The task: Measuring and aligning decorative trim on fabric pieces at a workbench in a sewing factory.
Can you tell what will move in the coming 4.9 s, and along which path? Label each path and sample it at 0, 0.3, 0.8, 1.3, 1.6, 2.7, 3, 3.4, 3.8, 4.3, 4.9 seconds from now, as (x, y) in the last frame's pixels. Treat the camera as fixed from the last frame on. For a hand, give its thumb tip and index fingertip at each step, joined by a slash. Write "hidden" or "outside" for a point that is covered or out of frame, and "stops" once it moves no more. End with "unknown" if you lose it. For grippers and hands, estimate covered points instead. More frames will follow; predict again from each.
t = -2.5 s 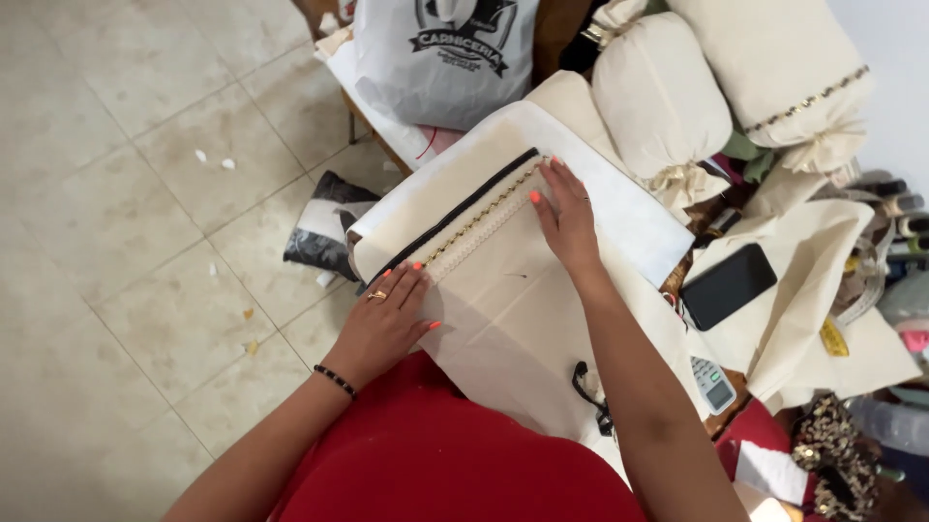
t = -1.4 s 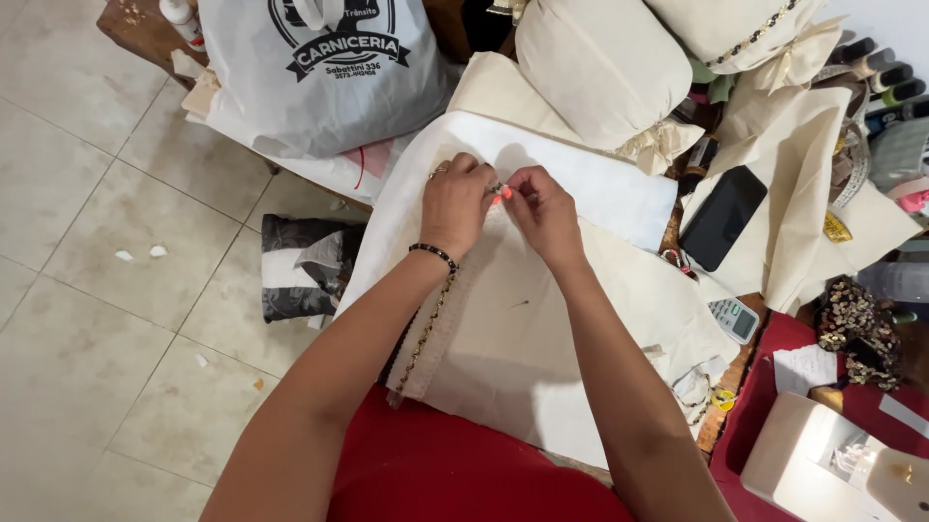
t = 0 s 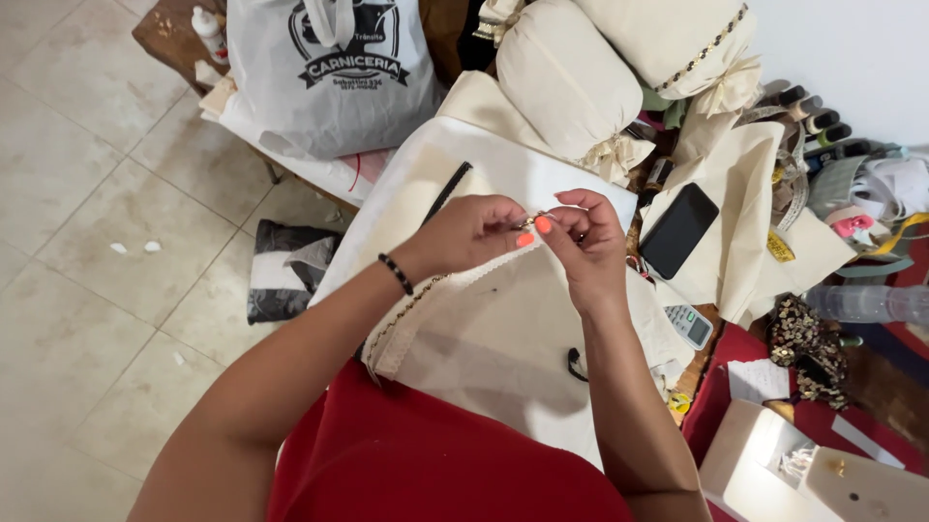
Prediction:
gold and black braided trim: (412, 299) (538, 245) (535, 298) (535, 301) (534, 302) (489, 301) (499, 311) (406, 311) stops
cream lace trim strip: (428, 297) (512, 279) (520, 320) (518, 323) (518, 323) (475, 328) (490, 330) (414, 318) stops
left hand: (523, 239)/(524, 233) (519, 261)/(522, 263) (514, 307)/(521, 305) (511, 308)/(518, 312) (508, 308)/(514, 314) (465, 318)/(474, 319) (481, 320)/(487, 320) (491, 320)/(488, 326) (470, 320)/(463, 337) (470, 318)/(465, 334) (475, 321)/(471, 334)
right hand: (538, 222)/(561, 197) (559, 245)/(577, 228) (563, 300)/(580, 283) (560, 301)/(578, 292) (559, 304)/(577, 296) (510, 301)/(497, 281) (502, 296)/(503, 293) (565, 312)/(562, 306) (504, 315)/(500, 313) (505, 321)/(500, 316) (502, 323)/(496, 318)

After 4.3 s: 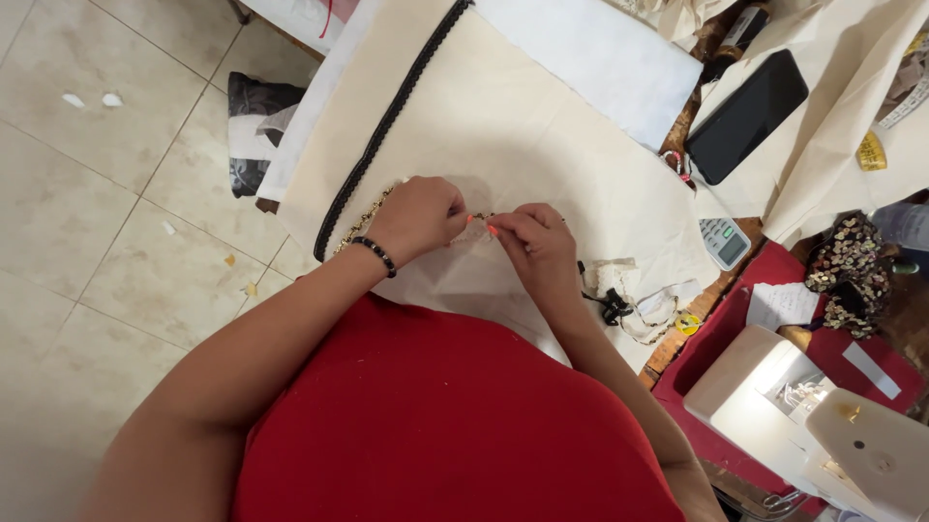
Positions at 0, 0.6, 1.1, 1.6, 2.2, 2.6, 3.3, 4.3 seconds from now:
gold and black braided trim: (377, 204) (377, 207) (375, 206) (387, 195) (390, 199) (385, 199) (388, 206) (505, 270)
cream lace trim strip: (389, 209) (390, 211) (461, 235) (463, 240) (469, 253) (483, 261) (416, 234) (533, 319)
left hand: (457, 219)/(451, 237) (462, 224)/(457, 238) (467, 221)/(467, 229) (468, 226)/(470, 231) (479, 242)/(486, 244) (485, 247)/(495, 246) (498, 264)/(501, 265) (463, 288)/(476, 271)
right hand: (498, 227)/(492, 221) (495, 229)/(487, 223) (490, 225)/(490, 222) (490, 230)/(496, 227) (488, 246)/(496, 238) (540, 229)/(496, 230) (532, 262)/(527, 256) (600, 271)/(607, 266)

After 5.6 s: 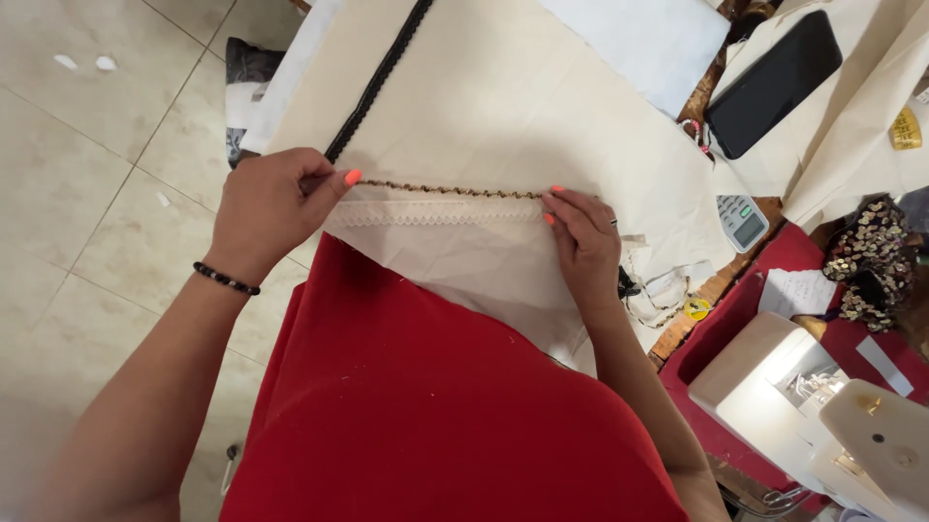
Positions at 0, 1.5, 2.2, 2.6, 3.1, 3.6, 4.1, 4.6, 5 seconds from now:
gold and black braided trim: (443, 190) (447, 196) (453, 200) (465, 201) (468, 202) (449, 198) (435, 194) stops
left hand: (349, 179)/(331, 185) (328, 198)/(316, 193) (303, 205)/(292, 202) (290, 198)/(285, 200) (286, 205)/(283, 206) (327, 235)/(334, 197) (480, 269)/(481, 197) stops
right hand: (550, 211)/(544, 197) (428, 285)/(429, 207) (386, 287)/(372, 202) (358, 297)/(335, 207) (349, 291)/(320, 207) (350, 290)/(332, 208) (486, 268)/(517, 189) (597, 190)/(603, 173) (579, 198)/(596, 196)

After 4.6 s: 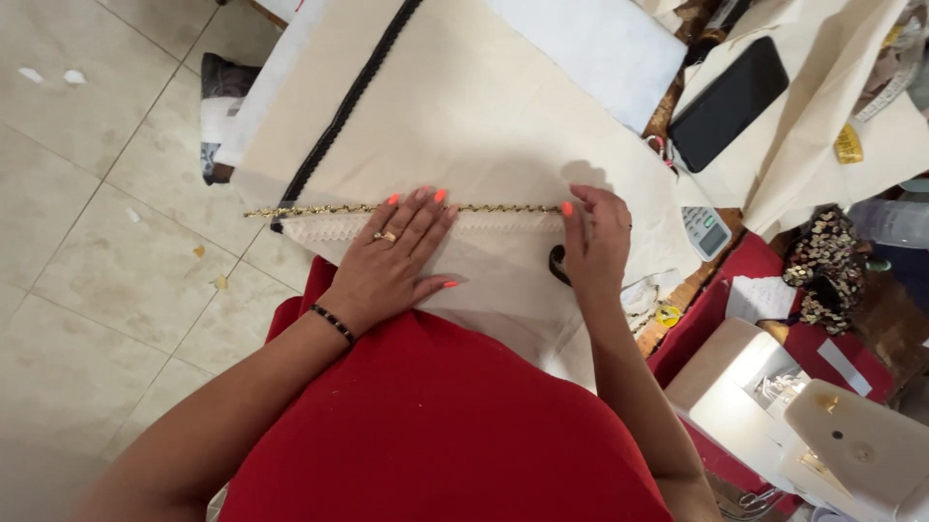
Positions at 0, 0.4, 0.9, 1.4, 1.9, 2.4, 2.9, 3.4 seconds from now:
black and gold sequined bundle: (826, 268) (826, 268) (826, 268) (826, 268) (826, 268) (826, 268) (817, 268) (869, 260)
left hand: (458, 285)/(456, 210) (457, 285)/(457, 212) (458, 286)/(457, 215) (460, 279)/(463, 213) (463, 276)/(470, 211) (461, 267)/(465, 205) (448, 261)/(453, 202) (456, 271)/(461, 210)
right hand: (566, 204)/(571, 188) (550, 212)/(567, 211) (553, 205)/(569, 198) (565, 210)/(584, 191) (866, 136)/(885, 114) (827, 204)/(848, 192) (835, 213)/(905, 234) (867, 225)/(906, 250)

